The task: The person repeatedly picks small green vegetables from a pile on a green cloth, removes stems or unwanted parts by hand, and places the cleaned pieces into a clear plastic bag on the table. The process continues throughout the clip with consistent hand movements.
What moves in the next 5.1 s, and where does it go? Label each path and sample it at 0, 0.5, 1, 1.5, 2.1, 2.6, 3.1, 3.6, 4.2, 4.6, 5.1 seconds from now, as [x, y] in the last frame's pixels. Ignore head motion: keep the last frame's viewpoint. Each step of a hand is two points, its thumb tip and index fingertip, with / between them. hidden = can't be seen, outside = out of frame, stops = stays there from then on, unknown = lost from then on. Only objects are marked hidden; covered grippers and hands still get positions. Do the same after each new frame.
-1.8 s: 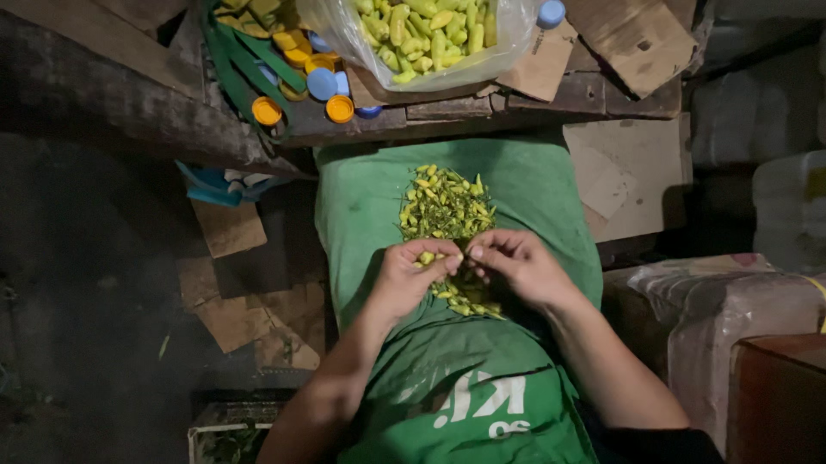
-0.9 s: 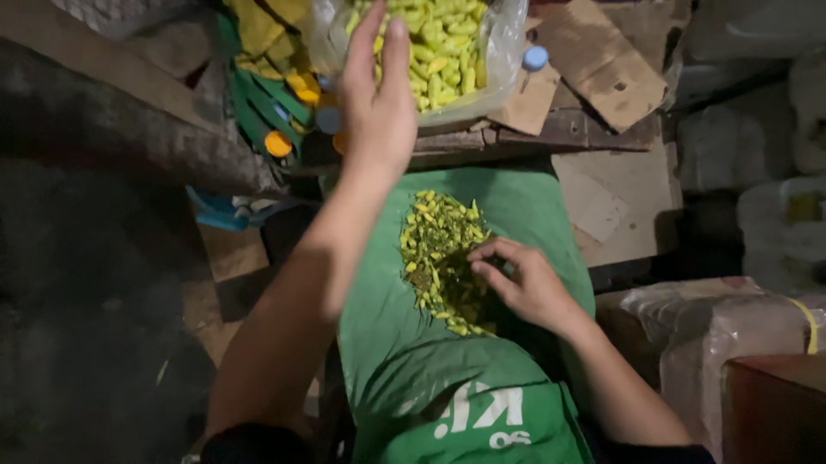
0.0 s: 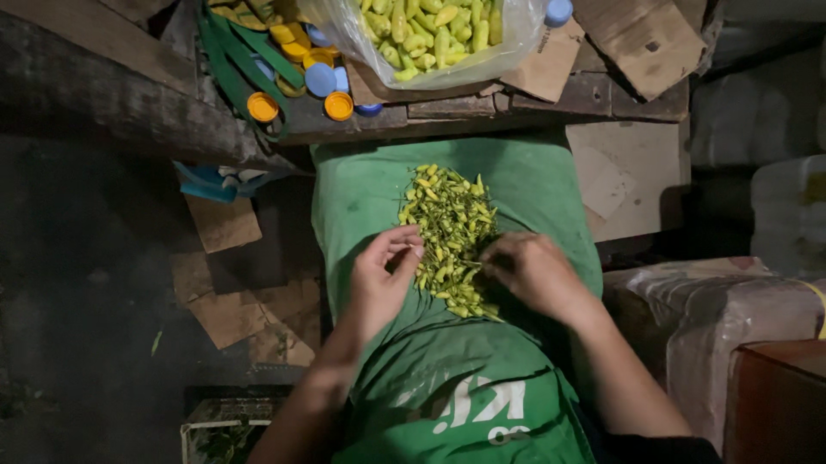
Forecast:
handful of green chilies: hidden [468, 268] [442, 251] hidden hidden hidden hidden [431, 250] [430, 255] [429, 258] [436, 252]
left hand: [421, 251]/[418, 228] [459, 279]/[458, 259] [433, 248]/[437, 243] [445, 260]/[446, 258] [420, 243]/[430, 232] [416, 243]/[428, 235] [448, 263]/[452, 258] [421, 250]/[435, 242] [425, 248]/[435, 246] [449, 263]/[453, 254] [429, 252]/[437, 240]
right hand: [490, 269]/[486, 258] [476, 271]/[472, 258] [483, 257]/[479, 242] [462, 270]/[456, 259] [478, 272]/[466, 255] [465, 274]/[461, 262] [463, 261]/[462, 255] [473, 280]/[462, 258] [455, 283]/[450, 264] [463, 265]/[465, 255] [479, 280]/[465, 257]

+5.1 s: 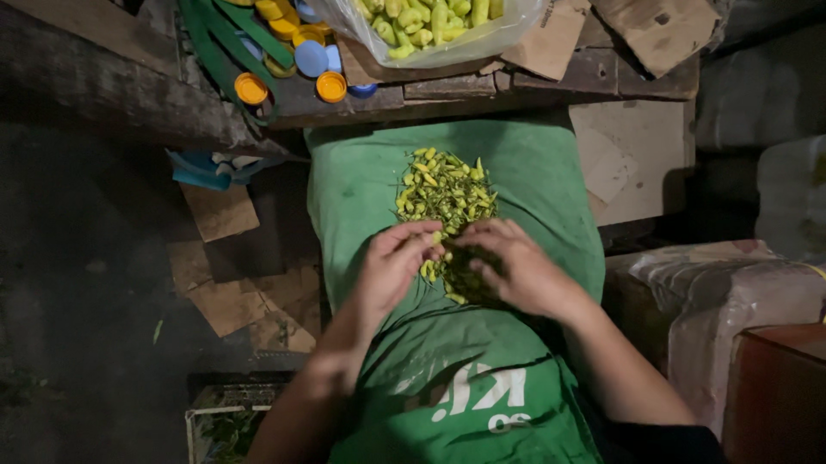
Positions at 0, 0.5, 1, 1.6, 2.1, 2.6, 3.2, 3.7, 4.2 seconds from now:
handful of green chilies: [435, 240] [428, 243] [433, 248] [432, 255] [433, 252] [434, 250] [430, 260] [425, 251] [421, 254]
long green chili: hidden hidden hidden [486, 276] [465, 259] hidden hidden hidden hidden
left hand: [427, 240]/[436, 228] [418, 234]/[429, 232] [450, 259]/[451, 240] [452, 263]/[457, 253] [447, 248]/[458, 239] [448, 251]/[452, 241] [453, 266]/[459, 260] [419, 236]/[432, 228] [417, 235]/[429, 228]
right hand: [479, 268]/[464, 245] [455, 302]/[450, 285] [467, 258]/[461, 242] [474, 254]/[465, 255] [468, 239]/[468, 229] [471, 248]/[471, 220] [469, 248]/[464, 255] [450, 302]/[450, 291] [468, 297]/[463, 283]

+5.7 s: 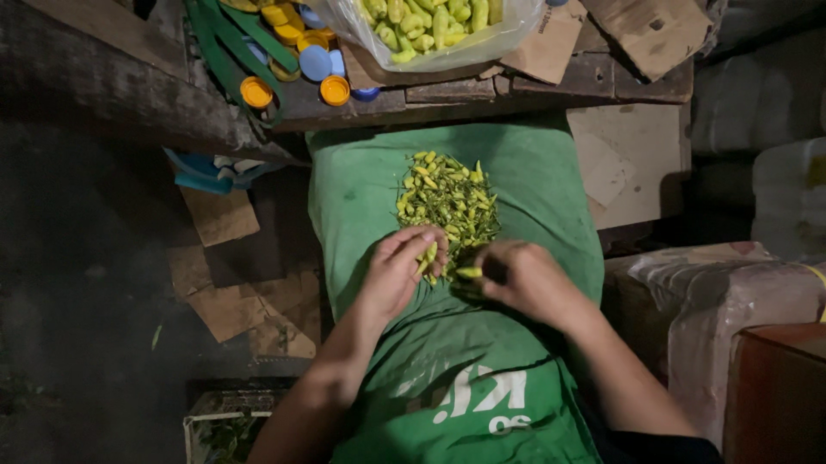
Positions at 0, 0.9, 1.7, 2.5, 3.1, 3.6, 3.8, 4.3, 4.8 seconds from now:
left hand: [428, 235]/[440, 235] [441, 246]/[452, 233] [424, 233]/[438, 229] [457, 258]/[458, 251] [423, 226]/[445, 228] [454, 253]/[460, 235] [460, 255]/[464, 241] [425, 236]/[433, 231] [418, 226]/[431, 230]
right hand: [482, 288]/[483, 266] [492, 268]/[482, 245] [474, 310]/[464, 300] [475, 240]/[472, 250] [494, 263]/[486, 243] [482, 246]/[477, 235] [477, 246]/[476, 242] [486, 248]/[484, 237] [487, 266]/[479, 241]

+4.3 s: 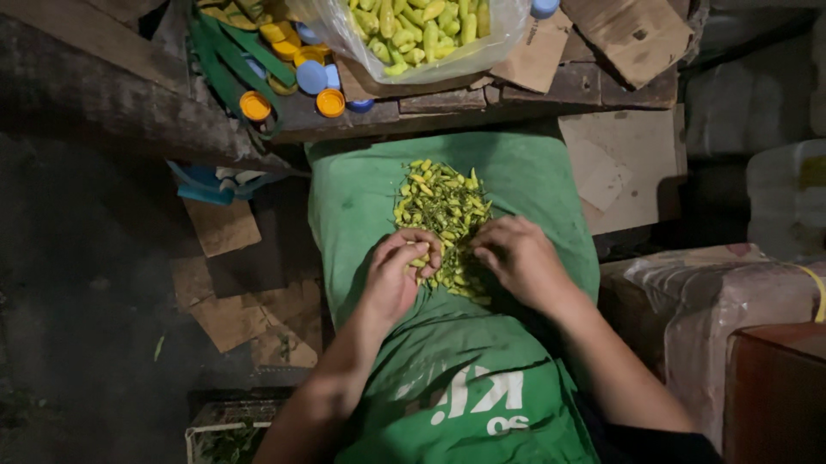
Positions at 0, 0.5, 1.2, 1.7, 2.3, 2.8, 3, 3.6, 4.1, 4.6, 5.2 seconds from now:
left hand: [422, 244]/[429, 239] [414, 235]/[427, 238] [431, 245]/[438, 246] [455, 257]/[456, 250] [426, 249]/[430, 243] [411, 243]/[425, 236] [422, 243]/[429, 241] [453, 258]/[457, 255] [434, 247]/[443, 243] [431, 248]/[441, 244] [454, 258]/[460, 248]
right hand: [481, 255]/[479, 244] [483, 273]/[475, 248] [483, 249]/[479, 238] [470, 248]/[466, 240] [471, 266]/[456, 251] [454, 289]/[451, 275] [476, 260]/[468, 241] [467, 257]/[465, 251] [484, 273]/[475, 260] [459, 313]/[458, 304] [468, 264]/[466, 252]

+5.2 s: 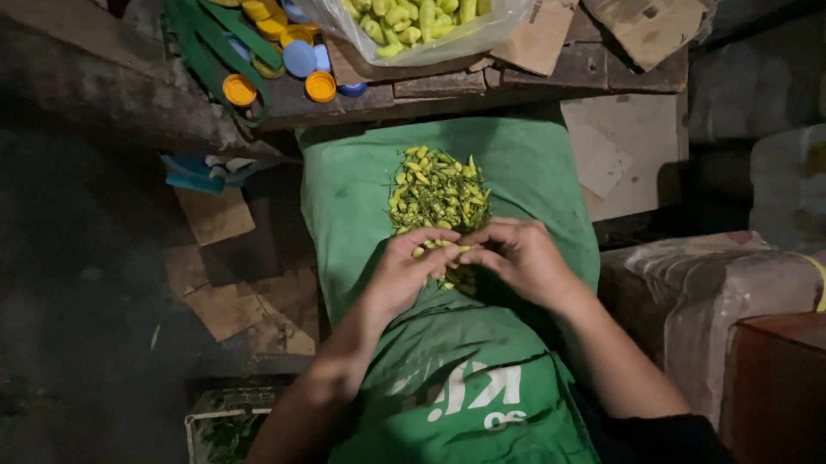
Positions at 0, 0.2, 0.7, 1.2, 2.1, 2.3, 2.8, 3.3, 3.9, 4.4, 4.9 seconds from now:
handful of green chilies: [430, 249] [430, 247] [427, 251] [425, 260] [431, 247] [431, 247] [420, 243] [415, 252] [425, 245] [426, 247] [412, 245]
left hand: [451, 248]/[457, 238] [453, 251]/[454, 240] [449, 255]/[454, 246] [428, 241]/[437, 236] [449, 251]/[451, 237] [456, 252]/[456, 241] [430, 237]/[441, 221] [417, 233]/[431, 222] [450, 250]/[450, 238] [447, 250]/[449, 241] [423, 237]/[430, 225]
right hand: [465, 255]/[462, 243] [472, 251]/[467, 240] [473, 254]/[465, 254] [474, 299]/[481, 296] [478, 242]/[472, 233] [476, 242]/[474, 237] [474, 272]/[466, 261] [443, 285]/[441, 273] [469, 245]/[469, 240] [476, 239]/[469, 244] [476, 282]/[470, 265]

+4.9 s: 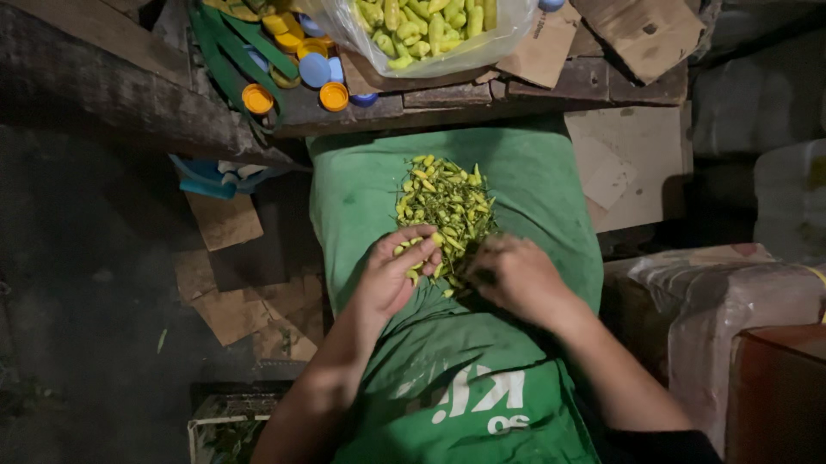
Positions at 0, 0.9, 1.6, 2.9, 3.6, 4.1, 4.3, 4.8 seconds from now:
clear plastic bag of green chilies: [421, 31] [421, 31] [421, 31] [421, 31] outside outside outside outside
handful of green chilies: [417, 251] [430, 259] [431, 252] [415, 25] hidden hidden hidden hidden
left hand: [428, 243]/[435, 231] [444, 253]/[453, 242] [452, 262]/[452, 242] [447, 29]/[432, 5] outside outside outside outside
right hand: [479, 288]/[474, 272] [465, 260]/[465, 251] [475, 253]/[469, 250] [488, 233]/[491, 225] [493, 227]/[493, 219] outside outside outside

